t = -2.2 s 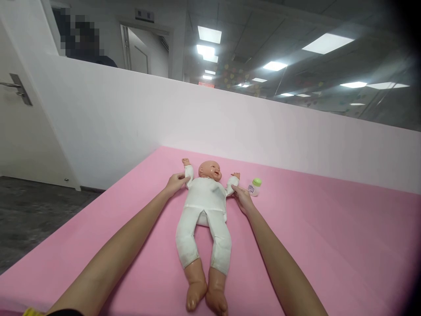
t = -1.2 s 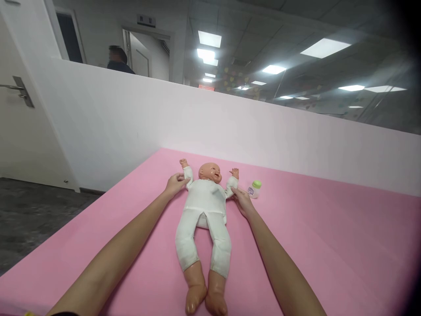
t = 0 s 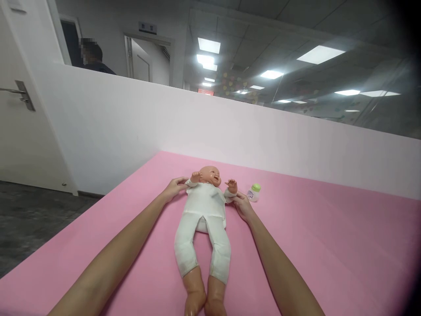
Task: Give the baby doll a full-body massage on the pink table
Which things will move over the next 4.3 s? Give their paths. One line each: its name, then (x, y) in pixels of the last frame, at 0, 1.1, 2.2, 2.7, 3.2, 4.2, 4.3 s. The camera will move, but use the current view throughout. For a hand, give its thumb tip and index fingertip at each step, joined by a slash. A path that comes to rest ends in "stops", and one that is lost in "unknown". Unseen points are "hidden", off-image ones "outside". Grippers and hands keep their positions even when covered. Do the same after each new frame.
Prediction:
left hand: (191, 186)/(193, 181) (191, 188)/(194, 183) (192, 183)/(188, 188) (190, 186)/(187, 177) (184, 179)/(180, 178) unknown
right hand: (229, 198)/(227, 192) (228, 197)/(225, 192) (229, 190)/(228, 194) (229, 193)/(230, 191) (240, 197)/(242, 193) (246, 193)/(248, 191) (246, 193)/(248, 192)

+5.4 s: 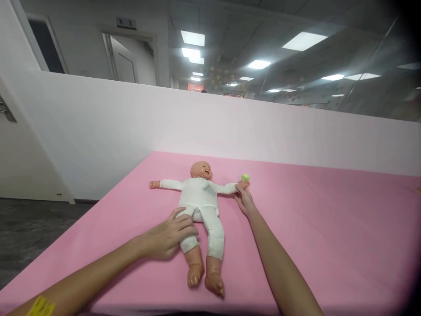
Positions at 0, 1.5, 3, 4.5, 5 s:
left hand: (181, 239)/(200, 237) (191, 215)/(200, 205) (192, 203)/(203, 193) (185, 218)/(196, 213) (188, 209)/(199, 200)
right hand: (236, 184)/(237, 182) (229, 187)/(235, 178) (216, 195)/(215, 187) (220, 190)/(221, 184) (214, 196)/(213, 189)

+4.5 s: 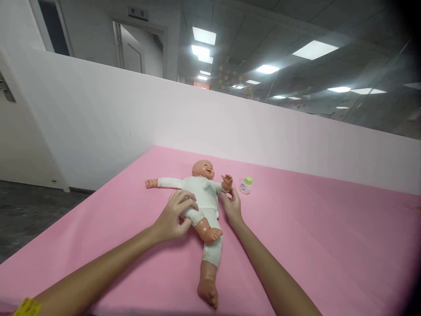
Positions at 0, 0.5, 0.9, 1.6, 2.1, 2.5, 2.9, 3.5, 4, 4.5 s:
left hand: (185, 218)/(197, 213) (189, 208)/(202, 200) (185, 214)/(197, 210) (187, 208)/(200, 200) (185, 214)/(199, 210) (188, 206)/(199, 200) (189, 206)/(197, 201) (192, 205)/(199, 198) (190, 206)/(198, 201) (188, 206)/(198, 200)
right hand: (222, 191)/(223, 185) (216, 197)/(215, 189) (223, 191)/(224, 186) (214, 199)/(212, 192) (217, 194)/(218, 189) (213, 199)/(211, 191) (215, 192)/(216, 185) (213, 196)/(213, 187) (217, 191)/(217, 183) (213, 194)/(213, 188)

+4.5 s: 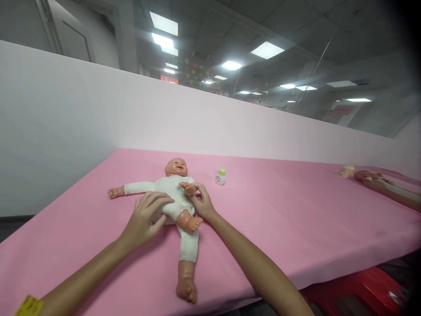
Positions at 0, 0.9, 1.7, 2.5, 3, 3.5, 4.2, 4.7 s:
right hand: (189, 194)/(188, 188) (189, 196)/(187, 189) (190, 194)/(190, 187) (192, 191)/(193, 185) (191, 194)/(191, 186) (190, 193)/(190, 187) (190, 197)/(184, 188) (195, 189)/(195, 183)

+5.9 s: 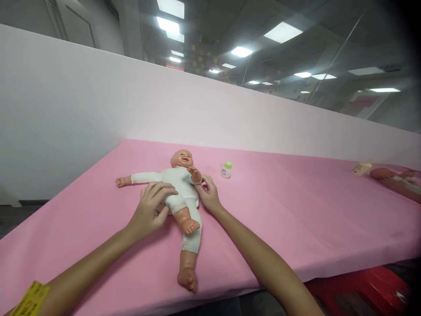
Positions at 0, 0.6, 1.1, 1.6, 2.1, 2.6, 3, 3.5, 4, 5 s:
baby doll in white outfit: (179, 192) (179, 193) (177, 194) (175, 198) (175, 198) (176, 197) (178, 197) (178, 198) (178, 199) (173, 199)
left hand: (165, 204)/(176, 196) (166, 201)/(176, 190) (161, 207)/(174, 196) (168, 213)/(177, 211) (174, 231)/(161, 240) (153, 186)/(159, 181) (136, 184)/(131, 174) (137, 184)/(134, 180) (139, 181)/(132, 174) (156, 185)/(153, 171)
right hand: (196, 184)/(195, 178) (194, 190)/(191, 180) (195, 189)/(192, 180) (195, 189)/(192, 181) (197, 186)/(195, 180) (199, 189)/(195, 181) (212, 190)/(209, 186) (216, 189)/(211, 187) (209, 191)/(207, 187) (185, 242)/(170, 243)

